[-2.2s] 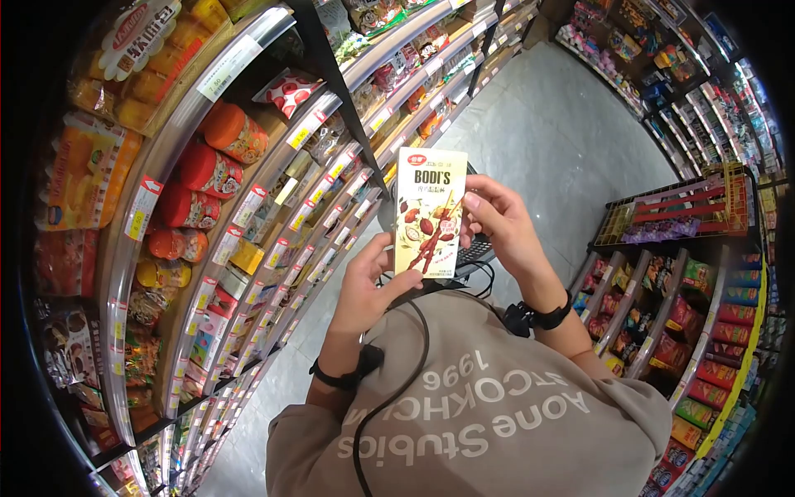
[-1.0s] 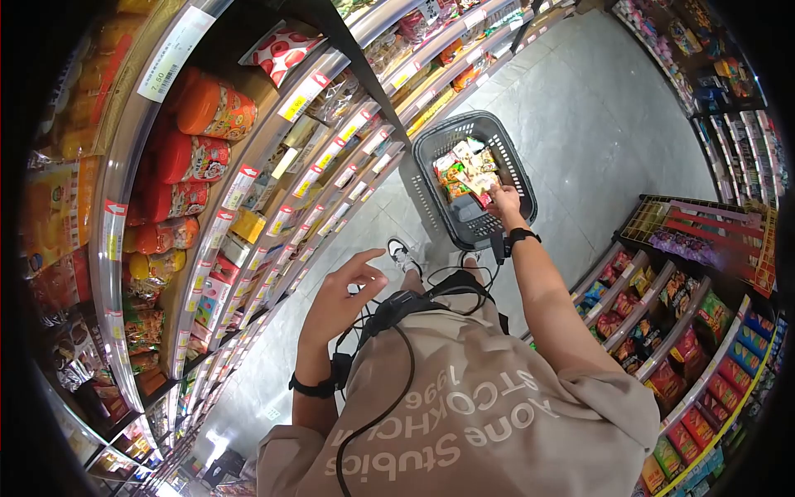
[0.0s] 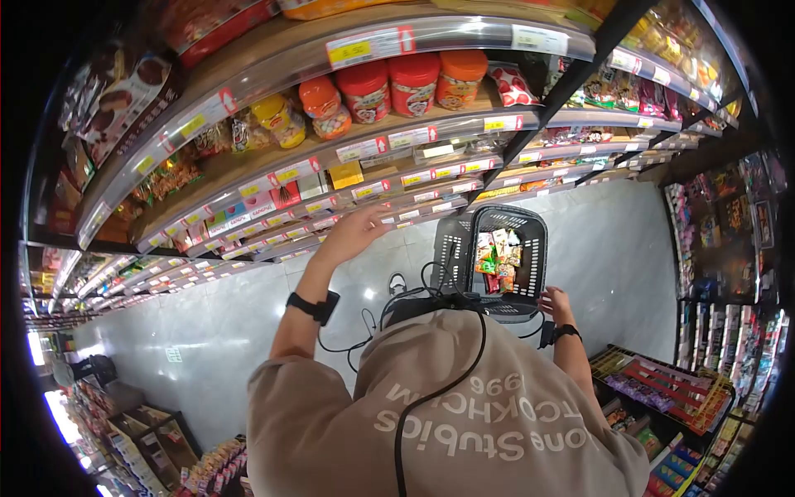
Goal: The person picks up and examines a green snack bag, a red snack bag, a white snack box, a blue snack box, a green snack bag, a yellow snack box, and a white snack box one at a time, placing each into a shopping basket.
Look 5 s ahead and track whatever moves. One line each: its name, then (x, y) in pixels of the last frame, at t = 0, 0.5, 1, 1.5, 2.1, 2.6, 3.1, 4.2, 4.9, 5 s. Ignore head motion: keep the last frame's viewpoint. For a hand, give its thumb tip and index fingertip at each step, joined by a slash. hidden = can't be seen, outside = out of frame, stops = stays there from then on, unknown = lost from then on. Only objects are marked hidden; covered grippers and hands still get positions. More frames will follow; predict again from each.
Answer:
light blue BODI'S snack box: hidden hidden hidden (519, 235) (579, 248) (581, 245) (581, 205) (604, 256) (599, 254) (587, 253)
left hand: (386, 226)/(387, 206) (366, 155)/(359, 144) (373, 167)/(373, 157) (502, 197)/(505, 174) (551, 276)/(548, 207) (556, 279)/(559, 223) (564, 275)/(556, 202) (569, 318)/(585, 223) (563, 310)/(578, 239) (566, 315)/(572, 239)
right hand: (548, 288)/(545, 287) (541, 274)/(538, 271) (539, 280)/(537, 275) (547, 266)/(534, 240) (592, 293)/(575, 260) (580, 287)/(573, 257) (567, 262)/(558, 239) (611, 315)/(602, 268) (588, 313)/(601, 267) (581, 321)/(600, 272)

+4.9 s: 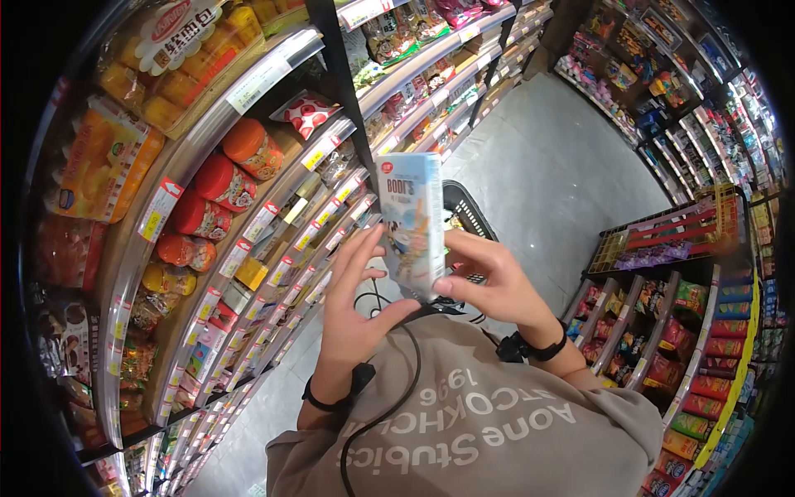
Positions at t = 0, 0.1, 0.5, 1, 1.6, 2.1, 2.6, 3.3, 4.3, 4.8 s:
light blue BODI'S snack box: (411, 225) (395, 235) (376, 243) (376, 247) (386, 252) (383, 251) (380, 244) (459, 228) (455, 234) (422, 227)
left hand: (415, 300)/(379, 230) (415, 306)/(377, 232) (338, 313)/(360, 250) (342, 301)/(369, 248) (329, 292)/(375, 255) (326, 290)/(372, 253) (320, 276)/(374, 241) (415, 301)/(424, 249) (355, 238)/(373, 232) (302, 265)/(302, 256)
right hand: (440, 289)/(423, 235) (435, 302)/(415, 247) (445, 323)/(421, 294) (455, 314)/(433, 292) (457, 310)/(435, 288) (454, 308)/(432, 286) (452, 306)/(430, 267) (445, 269)/(432, 240) (472, 240)/(472, 246) (488, 253)/(486, 256)

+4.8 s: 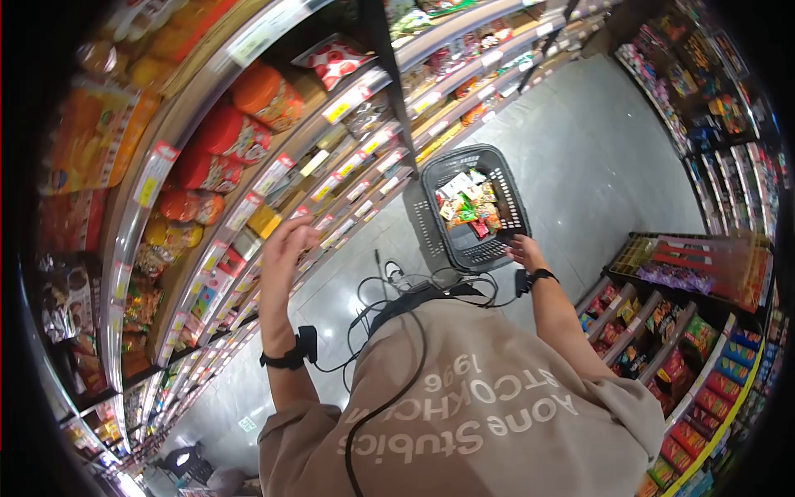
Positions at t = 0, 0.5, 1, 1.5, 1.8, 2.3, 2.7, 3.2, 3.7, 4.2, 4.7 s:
light blue BODI'S snack box: hidden hidden (286, 195) (268, 244) (293, 251) (384, 278) (405, 250) (375, 244) (389, 276) (480, 243) (505, 243)
left hand: (309, 234)/(312, 222) (292, 204)/(278, 201) (281, 206)/(274, 201) (261, 245)/(255, 241) (274, 255)/(266, 243) (350, 276)/(342, 244) (396, 300)/(402, 273) (381, 307)/(377, 272) (398, 325)/(395, 289) (416, 334)/(421, 301) (432, 330)/(439, 296)
right hand: (515, 235)/(512, 236) (531, 245)/(527, 243) (536, 264)/(533, 264) (516, 215)/(512, 212) (493, 192)/(484, 183) (436, 316)/(423, 298) (439, 299)/(427, 290) (408, 308)/(401, 224) (422, 335)/(406, 251) (534, 253)/(458, 246) (537, 302)/(480, 231)

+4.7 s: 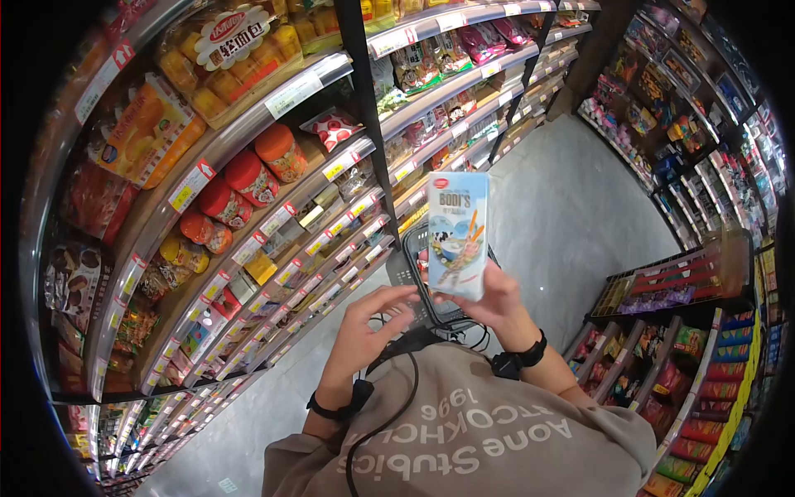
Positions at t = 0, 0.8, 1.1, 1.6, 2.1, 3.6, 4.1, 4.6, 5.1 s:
light blue BODI'S snack box: (457, 236) (492, 253) (498, 312) hidden hidden hidden hidden hidden hidden
green pea snack bag: hidden hidden hidden hidden hidden (500, 116) (512, 188) (446, 251) (405, 262)
left hand: (410, 319)/(414, 289) (416, 296)/(419, 276) (410, 299)/(408, 282) (468, 295)/(462, 278) (458, 287)/(455, 268) (404, 287)/(404, 270) (452, 271)/(450, 253) (440, 285)/(426, 248) (410, 278)/(394, 250)
right hand: (486, 272)/(440, 235) (498, 276)/(497, 271) (502, 318)/(503, 319) (489, 251)/(485, 251) (473, 200)/(468, 198) (504, 127)/(487, 123) (514, 211)/(500, 199) (458, 280)/(448, 249) (409, 296)/(405, 258)

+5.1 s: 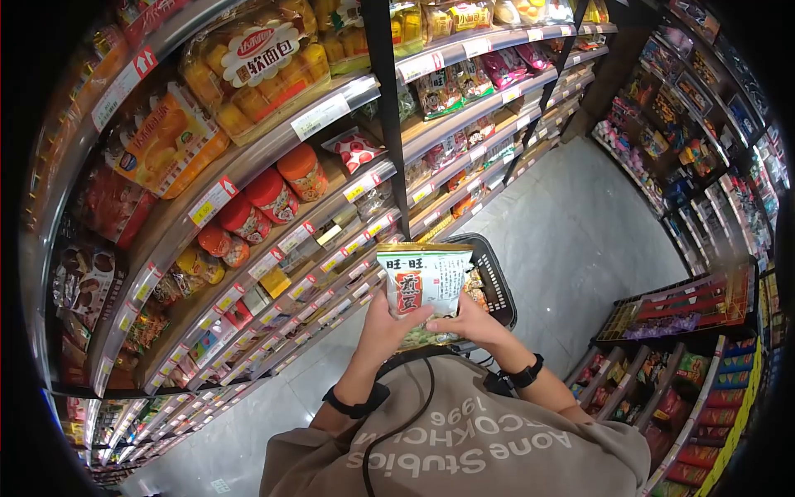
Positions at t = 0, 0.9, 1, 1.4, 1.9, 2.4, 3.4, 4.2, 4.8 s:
green pea snack bag: (425, 292) (402, 299) (402, 300) (400, 302) (419, 315) (460, 268) (483, 263) (404, 302) (415, 321)
left hand: (430, 309)/(415, 280) (416, 308)/(403, 283) (416, 309)/(402, 284) (414, 312)/(398, 285) (432, 334)/(415, 290) (377, 298)/(377, 280) (406, 314)/(412, 290) (386, 347)/(379, 262) (421, 390)/(396, 309)
right hand: (427, 325)/(424, 287) (416, 336)/(410, 315) (415, 336)/(410, 317) (418, 345)/(408, 316) (430, 352)/(420, 304) (464, 285)/(454, 278) (483, 288)/(471, 276) (426, 346)/(418, 282) (451, 356)/(407, 279)

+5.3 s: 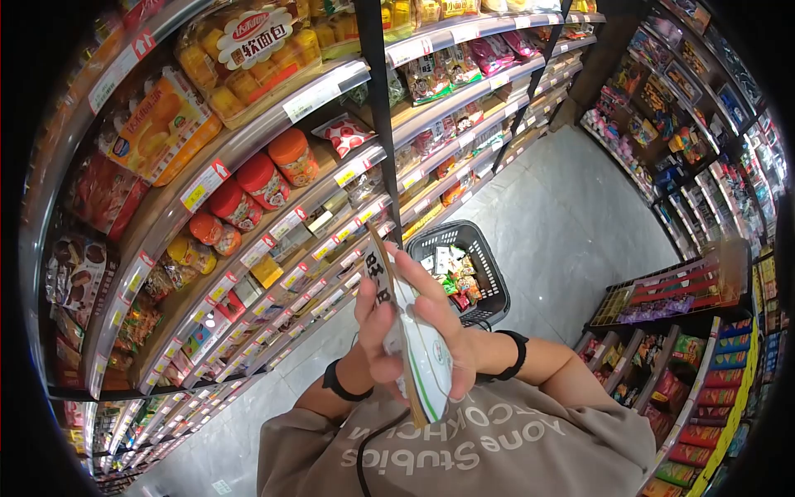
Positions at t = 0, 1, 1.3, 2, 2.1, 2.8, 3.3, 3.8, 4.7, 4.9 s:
green pea snack bag: (410, 329) (424, 253) (418, 270) (392, 271) (394, 278) (373, 267) (341, 277) (311, 276) (323, 299) (329, 274)
left hand: (419, 367)/(396, 297) (407, 236)/(404, 208) (397, 252)/(393, 220) (375, 259)/(371, 231) (374, 264)/(371, 236) (347, 253)/(366, 233) (318, 259)/(335, 241) (303, 261)/(320, 241) (302, 266)/(320, 246) (302, 256)/(323, 236)
right hand: (446, 377)/(403, 287) (431, 219)/(412, 212) (425, 231)/(407, 217) (396, 237)/(381, 227) (395, 242)/(380, 234) (379, 240)/(374, 227) (400, 251)/(388, 240) (440, 243)/(425, 237) (482, 237)/(465, 233) (482, 234)/(464, 230)

